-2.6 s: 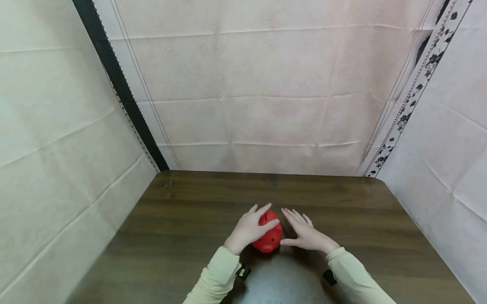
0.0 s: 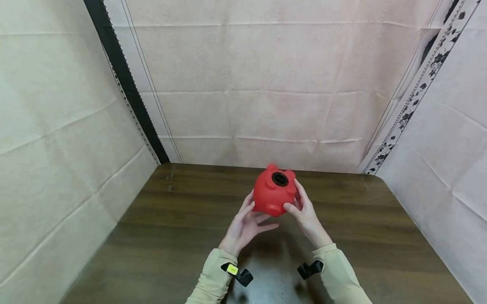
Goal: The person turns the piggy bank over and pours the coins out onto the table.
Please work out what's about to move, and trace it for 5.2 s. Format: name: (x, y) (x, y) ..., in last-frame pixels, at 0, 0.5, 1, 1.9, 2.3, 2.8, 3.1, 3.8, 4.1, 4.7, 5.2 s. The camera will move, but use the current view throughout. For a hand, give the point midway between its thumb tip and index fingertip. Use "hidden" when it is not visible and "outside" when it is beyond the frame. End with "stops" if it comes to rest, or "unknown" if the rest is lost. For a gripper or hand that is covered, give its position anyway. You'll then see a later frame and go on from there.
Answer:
red piggy bank: (274, 192) (263, 200) (261, 203) (262, 210) (264, 214) (263, 217) (263, 218) (266, 217) (268, 219) (267, 219) (264, 215)
round black stopper: (280, 179) (264, 188) (263, 191) (266, 199) (268, 203) (268, 206) (268, 207) (269, 206) (271, 208) (274, 205) (279, 202)
left hand: (255, 195) (251, 196) (248, 198) (251, 202) (253, 203) (252, 206) stops
right hand: (286, 190) (274, 196) (273, 183) (264, 200) (266, 204) (264, 208) (265, 208) (268, 207) (271, 207) (275, 203) (278, 200)

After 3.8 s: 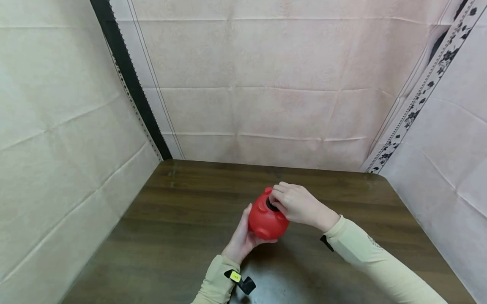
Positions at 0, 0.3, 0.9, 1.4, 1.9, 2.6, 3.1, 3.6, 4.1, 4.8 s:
round black stopper: (273, 204) (275, 206) (278, 203) (283, 200) (291, 202) (306, 205) (320, 226) (328, 233) (327, 234) hidden
right hand: (272, 205) (275, 205) (279, 201) (282, 198) (291, 199) (306, 204) (321, 223) (329, 233) (325, 233) (264, 216)

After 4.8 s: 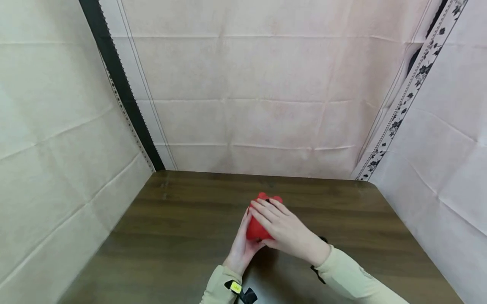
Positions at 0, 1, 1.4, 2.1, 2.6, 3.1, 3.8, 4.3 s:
red piggy bank: (264, 218) (254, 209) (256, 199) (261, 206) (256, 208) (258, 196) (265, 191) (263, 200)
left hand: (249, 211) (236, 211) (237, 203) (251, 206) (244, 205) (242, 201) (249, 197) (251, 203)
right hand: (257, 223) (249, 211) (255, 198) (266, 205) (264, 207) (270, 204) (274, 199) (271, 205)

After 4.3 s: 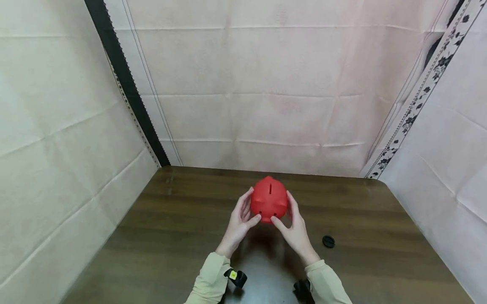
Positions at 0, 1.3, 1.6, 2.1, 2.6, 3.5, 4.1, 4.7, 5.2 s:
red piggy bank: (269, 199) (272, 204) (269, 213) (270, 204) (269, 210) (271, 211) (269, 225) (265, 221) (266, 213)
left hand: (256, 202) (256, 204) (254, 209) (256, 207) (256, 213) (258, 210) (259, 216) (256, 213) (258, 210)
right hand: (277, 204) (281, 206) (278, 211) (277, 208) (276, 216) (280, 213) (279, 219) (274, 217) (273, 212)

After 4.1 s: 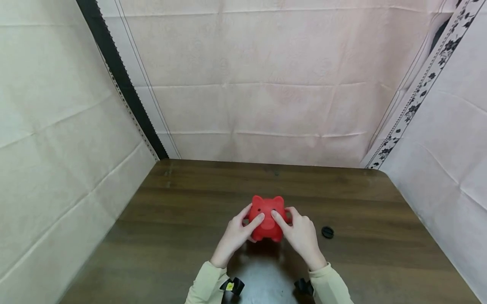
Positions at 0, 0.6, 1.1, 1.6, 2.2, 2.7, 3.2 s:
red piggy bank: (267, 219) (262, 214) (263, 207) (267, 203) (269, 195) (269, 194) (271, 206)
right hand: (277, 212) (271, 210) (271, 205) (273, 199) (276, 196) (284, 191) (279, 206)

